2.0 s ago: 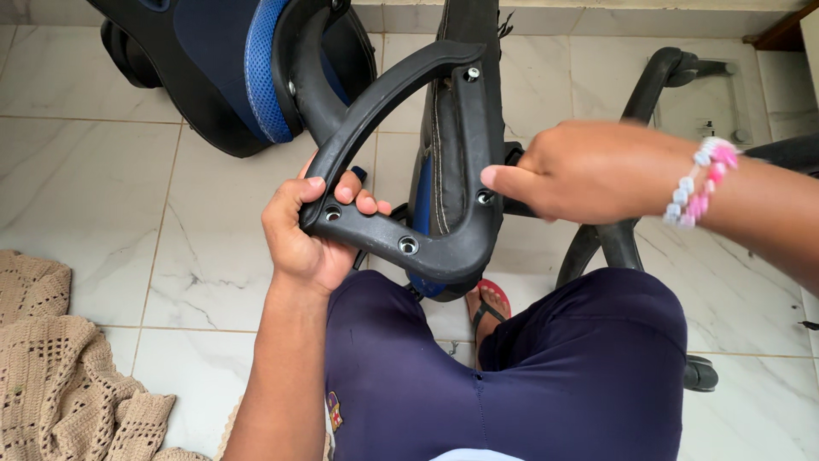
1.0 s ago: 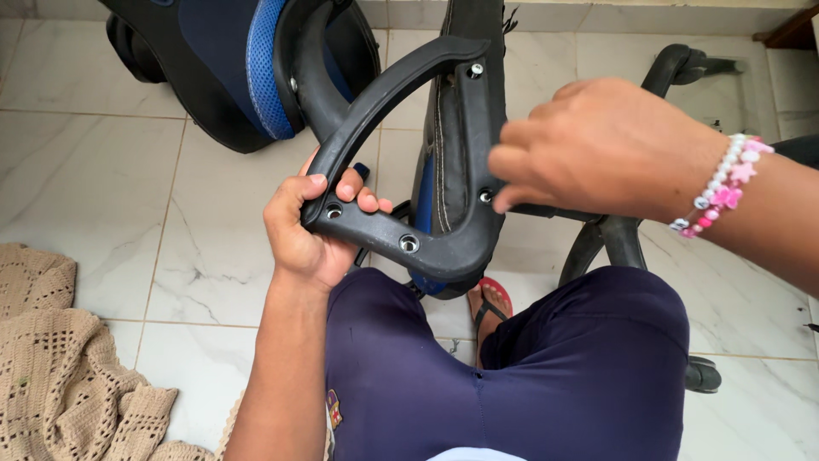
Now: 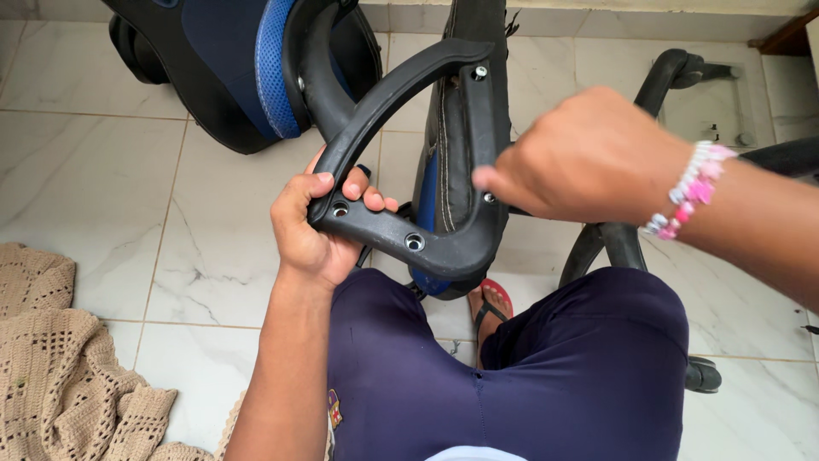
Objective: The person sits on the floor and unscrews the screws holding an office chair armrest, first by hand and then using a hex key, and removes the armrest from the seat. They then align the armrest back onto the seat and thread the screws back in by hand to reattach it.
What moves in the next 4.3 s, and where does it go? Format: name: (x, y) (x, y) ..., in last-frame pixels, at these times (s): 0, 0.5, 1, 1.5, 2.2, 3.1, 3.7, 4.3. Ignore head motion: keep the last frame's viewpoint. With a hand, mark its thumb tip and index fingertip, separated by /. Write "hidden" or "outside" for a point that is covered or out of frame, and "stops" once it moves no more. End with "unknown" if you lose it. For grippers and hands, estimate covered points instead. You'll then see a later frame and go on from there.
right hand: (502, 185)/(564, 184) (530, 200)/(522, 161) (504, 190)/(515, 171) (509, 166)/(542, 184) (507, 177)/(517, 147) (518, 185)/(499, 168) (526, 197)/(513, 187) (487, 189)/(517, 177)

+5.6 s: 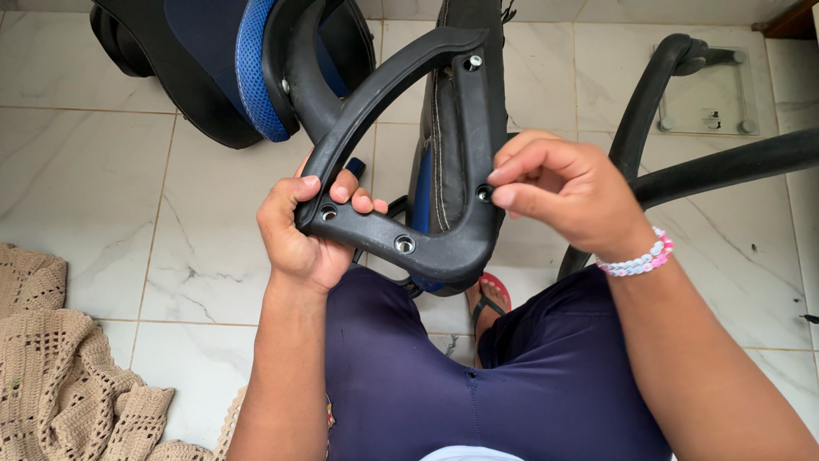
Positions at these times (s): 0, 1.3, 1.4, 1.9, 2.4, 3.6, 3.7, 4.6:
right hand: (502, 197)/(497, 184) (496, 193)/(492, 182) (489, 191)/(494, 178) (482, 189)/(509, 179) (509, 186)/(497, 169) (512, 191)/(493, 179) (501, 186)/(498, 176) (486, 198)/(490, 172)

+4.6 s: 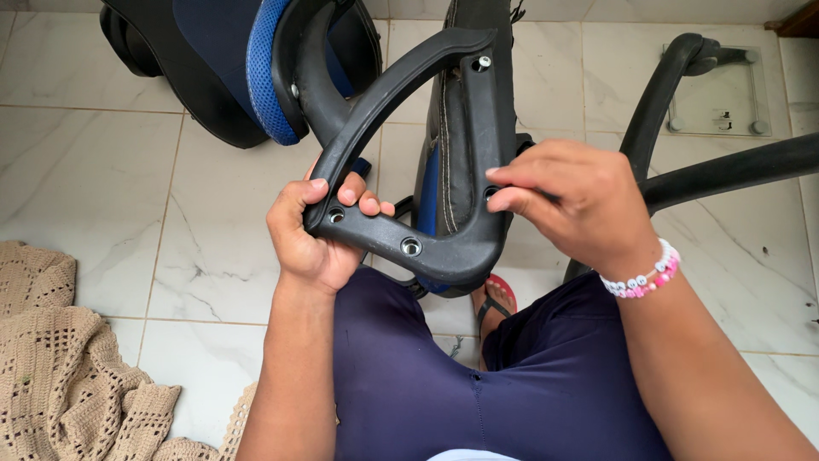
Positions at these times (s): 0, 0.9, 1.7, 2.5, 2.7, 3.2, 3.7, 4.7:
right hand: (494, 200)/(498, 174) (492, 175)/(503, 166) (496, 180)/(495, 177) (511, 174)/(502, 157) (522, 189)/(506, 171) (486, 191)/(508, 180) (508, 188)/(494, 163) (506, 194)/(505, 178)

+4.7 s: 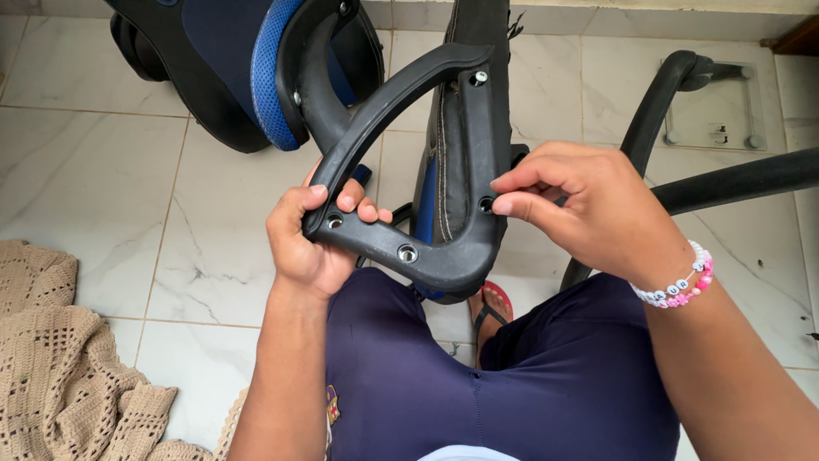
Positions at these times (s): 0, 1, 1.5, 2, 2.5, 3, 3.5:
black hex key: (502, 196) (496, 207) (492, 213) hidden hidden hidden hidden
silver armrest screw: (488, 205) (485, 227) (488, 212) (488, 207) (488, 201) stops
left hand: (314, 190)/(350, 155) (308, 209)/(352, 165) (309, 205)/(351, 160) (315, 193)/(353, 156) (319, 182)/(352, 153) stops
right hand: (502, 204)/(501, 188) (491, 220)/(519, 214) (510, 213)/(491, 195) (550, 202)/(502, 183) (496, 202)/(496, 184) (477, 184)/(507, 158) (503, 190)/(547, 191)

